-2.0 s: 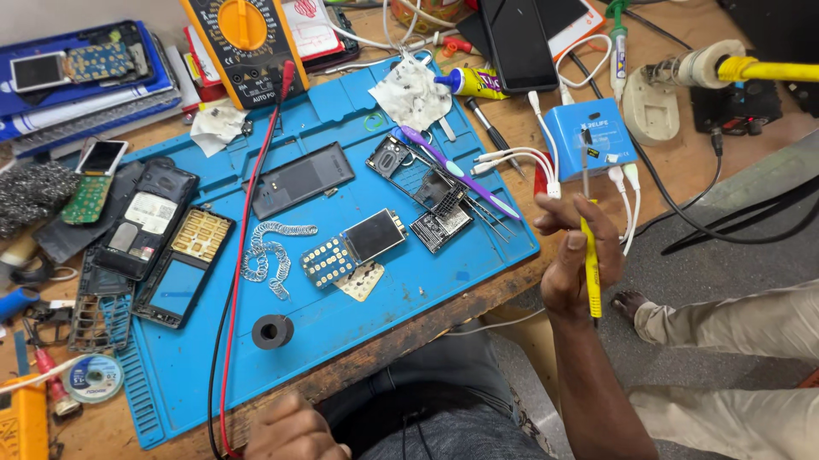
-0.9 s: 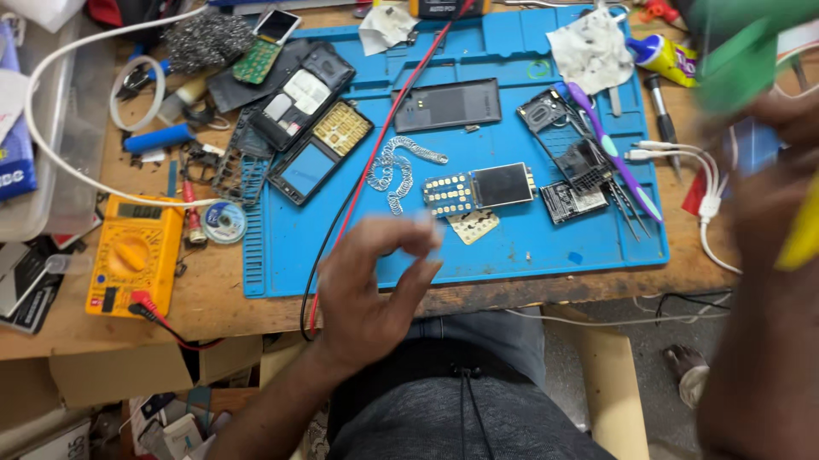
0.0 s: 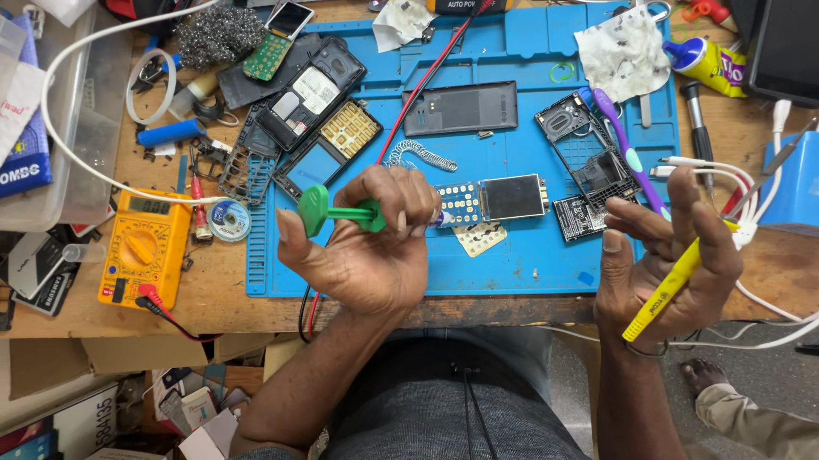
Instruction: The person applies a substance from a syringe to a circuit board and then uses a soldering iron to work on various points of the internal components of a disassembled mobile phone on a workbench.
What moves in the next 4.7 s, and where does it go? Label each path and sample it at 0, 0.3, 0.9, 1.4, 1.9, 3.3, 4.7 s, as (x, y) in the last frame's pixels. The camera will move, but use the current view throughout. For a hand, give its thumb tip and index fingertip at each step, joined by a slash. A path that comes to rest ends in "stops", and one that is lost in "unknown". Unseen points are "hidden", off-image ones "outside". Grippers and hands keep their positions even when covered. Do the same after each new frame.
yellow soldering iron: (687, 266) (686, 260) (686, 257) (683, 260) (653, 294) (500, 256) (572, 288)
flux syringe with green plunger: (384, 216) (399, 212) (403, 213) (280, 211) (170, 256) (201, 243) (201, 243)
left hand: (272, 218)/(386, 241) (293, 211)/(399, 236) (300, 214)/(404, 238) (231, 250)/(282, 200) (184, 263)/(169, 233) (387, 281)/(354, 224) (442, 273)/(458, 240)
right hand: (612, 232)/(697, 213) (611, 227)/(694, 207) (608, 228)/(691, 204) (610, 229)/(693, 206) (608, 233)/(606, 215) (476, 261)/(469, 234) (541, 276)/(545, 254)

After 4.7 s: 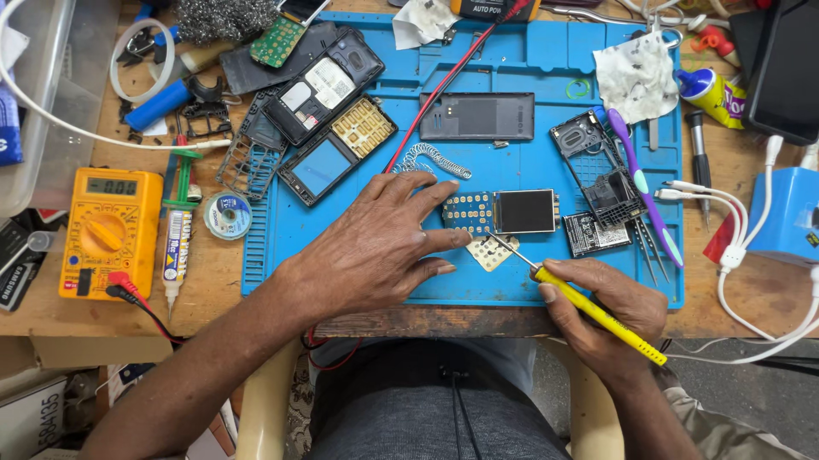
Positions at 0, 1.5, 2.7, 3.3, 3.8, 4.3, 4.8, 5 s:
yellow soldering iron: (576, 298) (564, 298) (567, 298) (576, 296) (566, 296) (600, 291) (591, 307) (498, 280)
left hand: (450, 276)/(466, 244) (449, 275)/(466, 243) (449, 275)/(466, 242) (450, 277)/(465, 243) (449, 279)/(463, 246) (400, 290)/(420, 236) (400, 305)/(424, 267) (404, 321)/(438, 277)
right hand: (544, 283)/(552, 263) (533, 283)/(542, 261) (537, 280)/(545, 261) (542, 278)/(550, 258) (539, 281)/(546, 259) (569, 271)/(576, 259) (541, 282)/(552, 246) (454, 285)/(463, 257)

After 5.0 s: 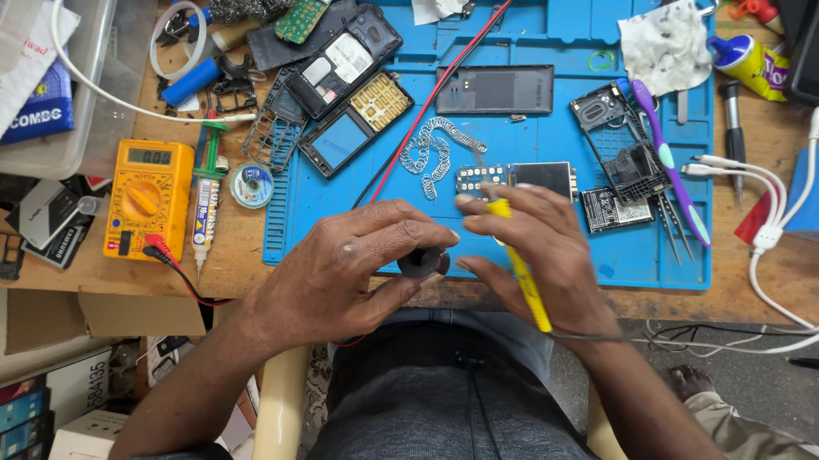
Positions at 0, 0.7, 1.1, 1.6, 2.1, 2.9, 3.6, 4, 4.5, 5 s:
yellow soldering iron: (514, 249) (580, 227) (601, 230) (608, 220) (604, 225) (569, 256) (572, 250) (563, 199) (578, 247) (559, 247)
small black wire spool: (420, 259) (458, 203) (489, 145) hidden hidden hidden hidden hidden (479, 157) (479, 157)
left hand: (418, 283)/(452, 238) (463, 219)/(487, 190) (488, 163)/(510, 131) (488, 185)/(531, 162) (514, 183)/(525, 174) (480, 168)/(480, 172) (482, 181)/(478, 183) (483, 180)/(488, 182) (487, 206)/(493, 203) (476, 204)/(486, 202)
right hand: (470, 256)/(479, 224) (536, 227)/(543, 190) (554, 226)/(572, 186) (561, 221)/(585, 177) (555, 225)/(577, 179) (531, 249)/(535, 224) (527, 243)/(542, 209) (510, 200)/(539, 155) (528, 229)/(551, 203) (525, 229)/(532, 208)

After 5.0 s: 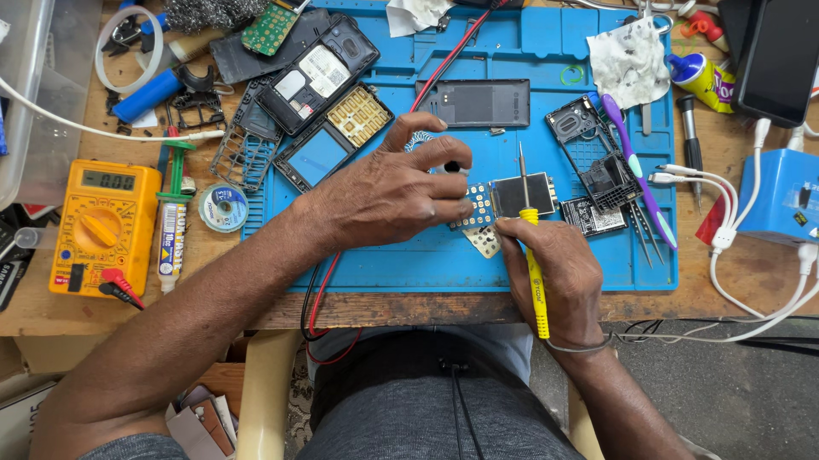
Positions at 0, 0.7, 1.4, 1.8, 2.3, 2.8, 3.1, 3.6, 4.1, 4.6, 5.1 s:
yellow soldering iron: (532, 258) (522, 252) (622, 260) (608, 227) (595, 230) (594, 230) (593, 230) (593, 231) (592, 232) (591, 231) (624, 232)
left hand: (450, 217)/(459, 215) (449, 229)/(469, 220) (445, 247)/(461, 228) (446, 246)/(459, 229) (445, 245)/(460, 228) (448, 244)/(460, 228) (446, 245)/(461, 228) stops
right hand: (498, 240)/(506, 221) (488, 240)/(492, 219) (591, 246)/(588, 224) (569, 225)/(564, 213) (556, 228)/(552, 216) (552, 229)/(550, 215) (553, 229)/(551, 215) (554, 230)/(552, 216) (553, 229)/(551, 215) (551, 229)/(549, 218) (593, 225)/(585, 216)

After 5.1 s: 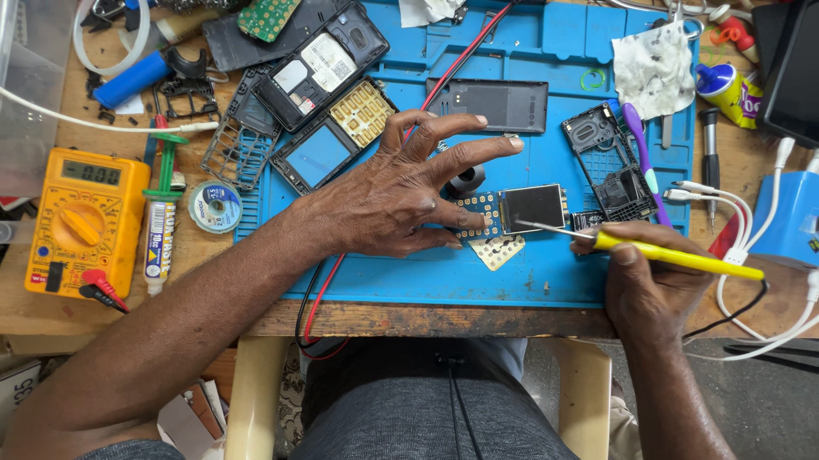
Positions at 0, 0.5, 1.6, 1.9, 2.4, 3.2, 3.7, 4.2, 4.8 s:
yellow soldering iron: (653, 252) (618, 285) (593, 189) (649, 276) (546, 269) stops
small black wire spool: (467, 178) (469, 177) (442, 221) hidden hidden hidden hidden hidden hidden
left hand: (455, 257)/(476, 237) (461, 201)/(496, 169) (443, 241)/(466, 214) (474, 262)/(492, 227) (489, 248)/(486, 235) (494, 253)/(490, 238) (472, 246)/(492, 241) (466, 256)/(488, 243) (460, 255)/(485, 241)
right hand: (619, 242)/(610, 230) (586, 253)/(591, 228) (572, 213)/(550, 169) (583, 256)/(609, 227) (507, 255)/(522, 234) (511, 255)/(526, 236) stops

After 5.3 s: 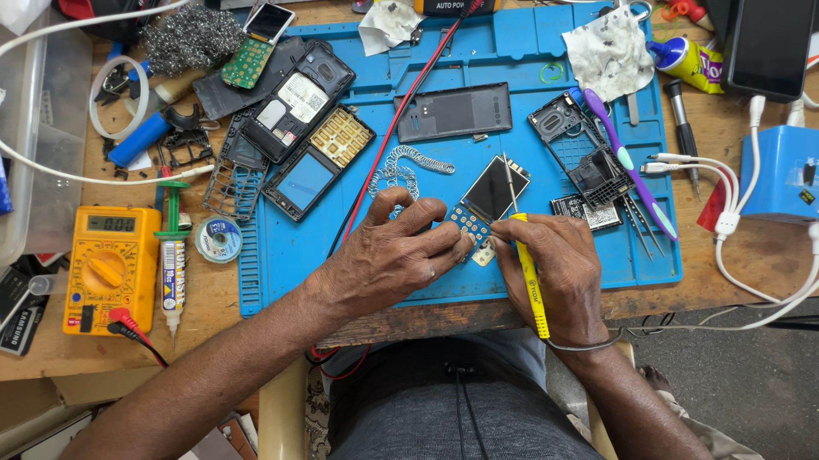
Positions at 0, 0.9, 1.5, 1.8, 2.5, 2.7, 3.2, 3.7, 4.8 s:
yellow soldering iron: (527, 262) (548, 324) stops
right hand: (493, 245)/(500, 227) (516, 300)/(526, 281) stops

